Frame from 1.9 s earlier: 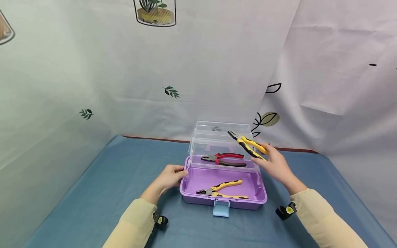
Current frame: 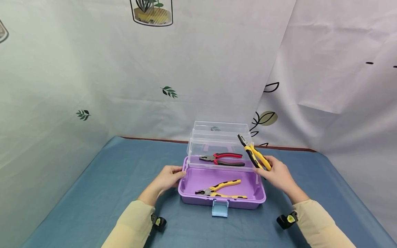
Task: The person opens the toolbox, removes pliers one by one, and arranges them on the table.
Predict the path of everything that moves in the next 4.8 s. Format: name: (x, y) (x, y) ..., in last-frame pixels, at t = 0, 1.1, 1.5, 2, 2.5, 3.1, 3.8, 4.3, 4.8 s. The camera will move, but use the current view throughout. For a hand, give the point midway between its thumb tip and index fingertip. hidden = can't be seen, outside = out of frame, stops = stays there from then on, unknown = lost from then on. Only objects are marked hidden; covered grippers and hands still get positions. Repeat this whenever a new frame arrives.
yellow and black pliers: (251, 149) (269, 157) (275, 161) (278, 167) (279, 172) (278, 176) (274, 176) (272, 177) (271, 178)
right hand: (257, 164) (274, 173) (279, 177) (283, 182) (287, 186) (284, 189) (280, 194) (278, 197) (276, 199)

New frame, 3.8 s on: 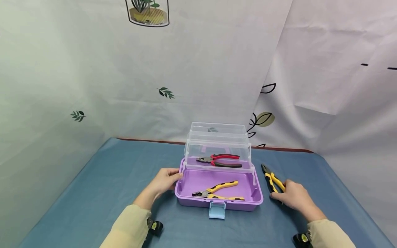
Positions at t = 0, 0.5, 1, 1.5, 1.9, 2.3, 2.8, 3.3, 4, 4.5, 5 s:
right hand: (277, 195) (275, 199) (274, 200) (273, 200) (273, 197) (273, 184) (268, 176) (262, 170) (247, 163) (235, 162) (231, 162)

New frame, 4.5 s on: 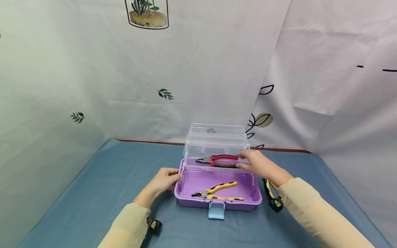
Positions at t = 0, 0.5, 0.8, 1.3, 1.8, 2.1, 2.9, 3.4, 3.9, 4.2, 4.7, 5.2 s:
red and black pliers: (215, 161) (215, 161) (216, 160) (215, 158) (214, 158) (215, 158) (218, 159) (222, 157) (232, 156) (236, 156) (246, 159) (255, 162)
right hand: (234, 162) (230, 162) (229, 162) (226, 160) (222, 160) (223, 160) (225, 164) (229, 164) (240, 162) (244, 163) (253, 167) (261, 171)

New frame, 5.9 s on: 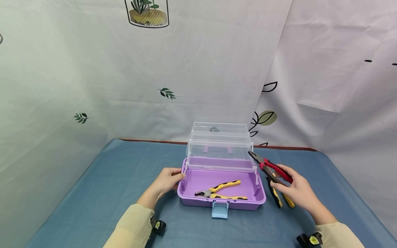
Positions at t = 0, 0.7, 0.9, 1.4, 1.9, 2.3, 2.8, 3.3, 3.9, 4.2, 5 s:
red and black pliers: (267, 166) (274, 169) (275, 170) (280, 171) (285, 173) (289, 173) (292, 174) (293, 174) (292, 175) stops
right hand: (273, 175) (280, 180) (282, 180) (286, 182) (291, 184) (296, 185) (299, 185) (299, 185) (298, 185) (298, 186) (296, 190)

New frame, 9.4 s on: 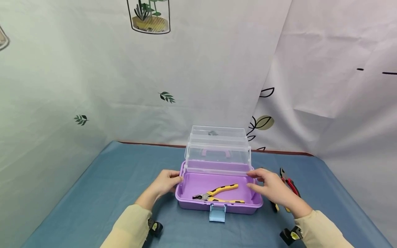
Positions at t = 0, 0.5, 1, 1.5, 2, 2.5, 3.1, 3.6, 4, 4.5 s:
right hand: (245, 182) (236, 186) (230, 189) (224, 192) (222, 192) (222, 194) (223, 196) (223, 198) (222, 198) (223, 194)

